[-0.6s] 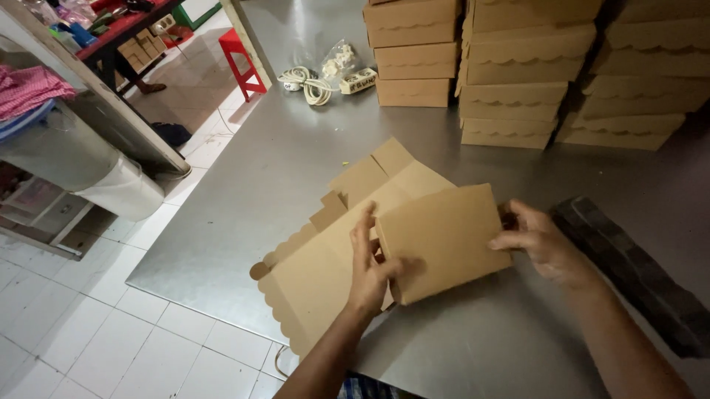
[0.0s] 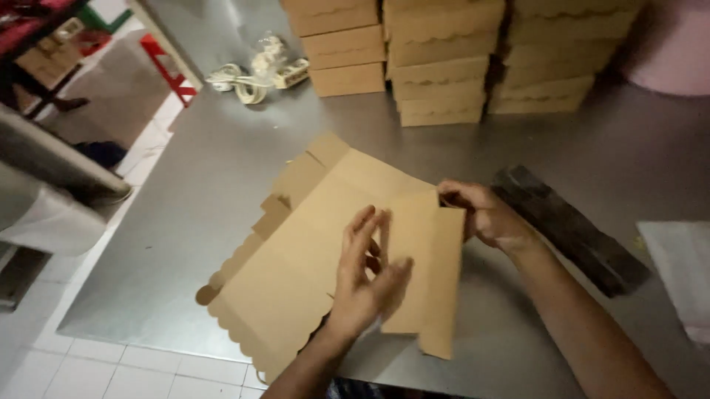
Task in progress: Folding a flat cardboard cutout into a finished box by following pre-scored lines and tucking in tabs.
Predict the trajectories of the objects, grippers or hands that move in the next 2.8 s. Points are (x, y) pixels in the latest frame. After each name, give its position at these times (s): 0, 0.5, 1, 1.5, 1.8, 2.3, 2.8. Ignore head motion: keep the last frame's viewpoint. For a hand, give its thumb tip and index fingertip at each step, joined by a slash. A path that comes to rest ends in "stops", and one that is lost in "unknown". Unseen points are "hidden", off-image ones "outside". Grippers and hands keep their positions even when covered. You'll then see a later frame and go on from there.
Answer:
partly folded brown cardboard box: (424, 268) (414, 264) (423, 268) (422, 276) (422, 266) (418, 241) (404, 219)
left hand: (407, 264)/(388, 218) (415, 243)/(415, 188) (424, 243)/(437, 195) (428, 259)/(418, 192) (421, 258)/(415, 185) (396, 228)/(387, 186) (378, 199)/(356, 195)
right hand: (450, 224)/(433, 203) (451, 239)/(436, 202) (458, 242)/(445, 206) (472, 245)/(421, 201) (453, 223)/(428, 192) (451, 199)/(433, 176) (460, 185)/(446, 153)

